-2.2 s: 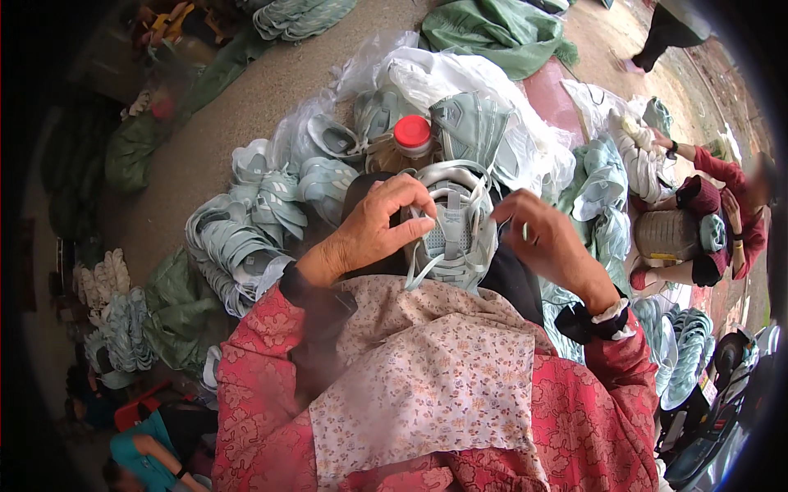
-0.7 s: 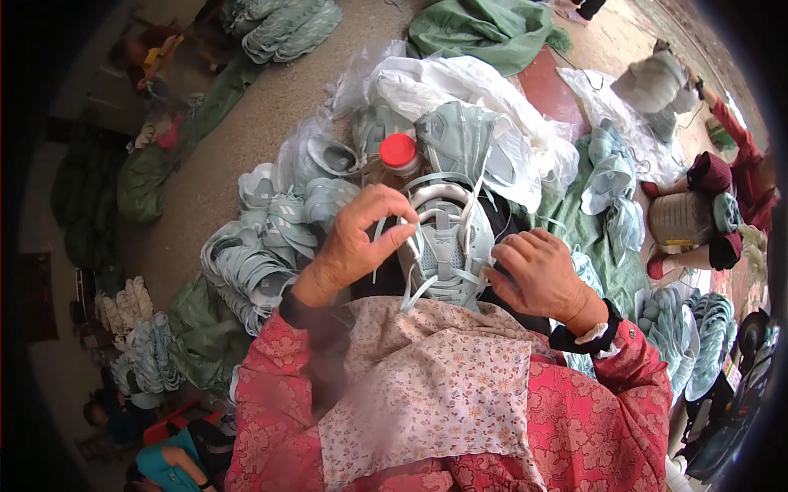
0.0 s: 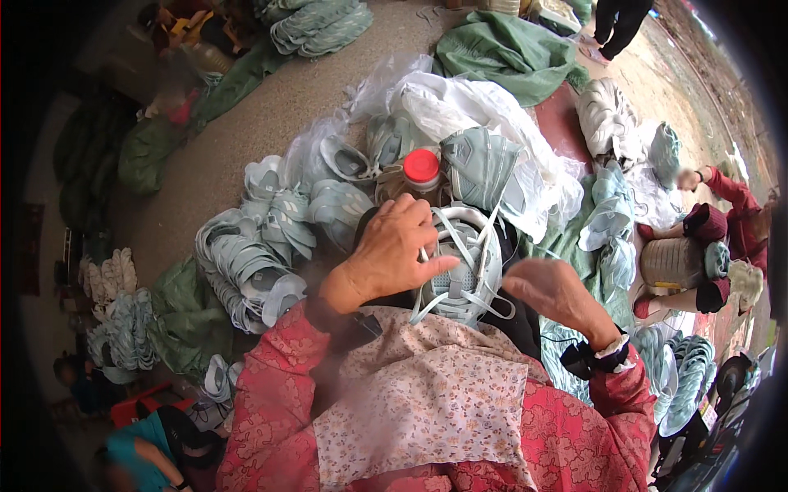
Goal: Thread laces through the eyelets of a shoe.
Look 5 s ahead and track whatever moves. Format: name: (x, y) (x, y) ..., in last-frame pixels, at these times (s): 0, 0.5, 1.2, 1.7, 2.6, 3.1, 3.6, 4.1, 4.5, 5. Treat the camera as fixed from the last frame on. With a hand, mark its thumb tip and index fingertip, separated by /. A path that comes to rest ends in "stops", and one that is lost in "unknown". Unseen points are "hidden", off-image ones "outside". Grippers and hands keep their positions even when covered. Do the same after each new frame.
pale blue-grey sneaker upper: (461, 263) (455, 269) (470, 269) (465, 266) (452, 264) (451, 263) (421, 251) (440, 269) (435, 281) (443, 263)
pale blue flat shoelace: (463, 293) (451, 295) (479, 259) (475, 268) (460, 265) (463, 264) (461, 310) (448, 303) (440, 299) (452, 272)
left hand: (445, 252)/(426, 247) (456, 230)/(471, 244) (424, 219)/(429, 233) (423, 252)/(414, 258) (326, 245)/(339, 240) (322, 251)/(337, 243) (480, 287)/(497, 283) (565, 276)/(546, 282) (548, 254)/(543, 261) (456, 212)/(472, 203)
right hand: (508, 293)/(511, 295) (478, 258)/(477, 246) (520, 235)/(493, 241) (554, 210)/(536, 204) (607, 209)/(579, 210) (597, 213)/(580, 205) (567, 285)/(551, 272) (479, 252)/(468, 228) (466, 278)/(456, 257) (477, 252)/(464, 243)

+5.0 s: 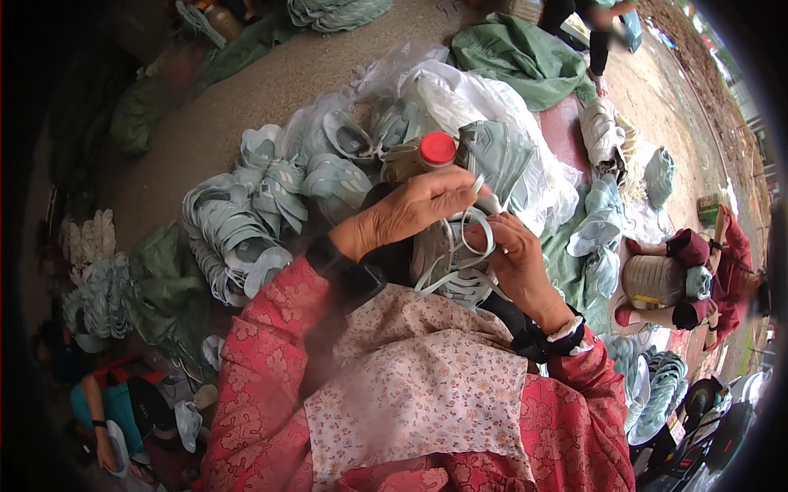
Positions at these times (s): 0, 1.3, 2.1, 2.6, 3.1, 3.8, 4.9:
pale blue-grey sneaker upper: (453, 248) (472, 247) (470, 247) (465, 248) (474, 249) stops
pale blue flat shoelace: (461, 258) (477, 247) (466, 258) (461, 262) (482, 265) (482, 274) (487, 273)
left hand: (478, 199)/(489, 194) (440, 260)/(442, 254) (265, 224)/(271, 202) (261, 214)/(269, 190) (473, 246)/(484, 236) (485, 259)/(489, 253) (482, 262)/(489, 252)
right hand: (484, 242)/(474, 232) (582, 223)/(560, 230) (619, 256)/(607, 243) (535, 240)/(523, 242) (514, 272)/(510, 270) (513, 273)/(512, 267) (502, 269)/(499, 242)

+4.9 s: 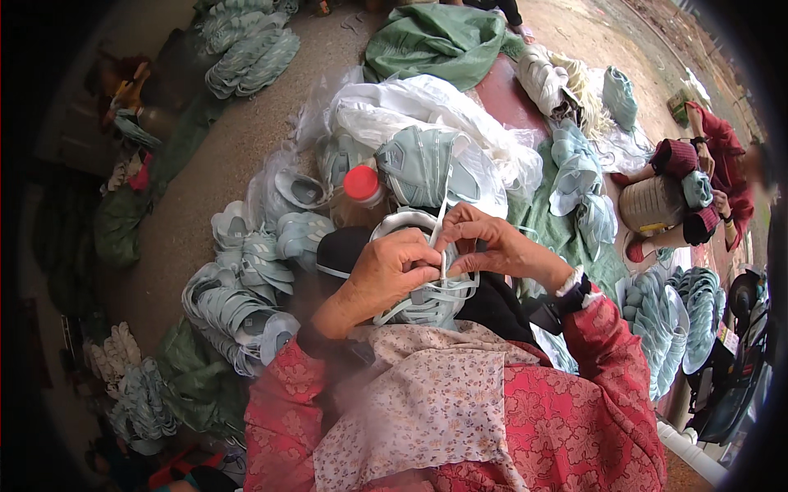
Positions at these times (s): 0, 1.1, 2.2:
left hand: (433, 275)/(437, 263) (419, 288)/(415, 276) (429, 266)/(440, 250)

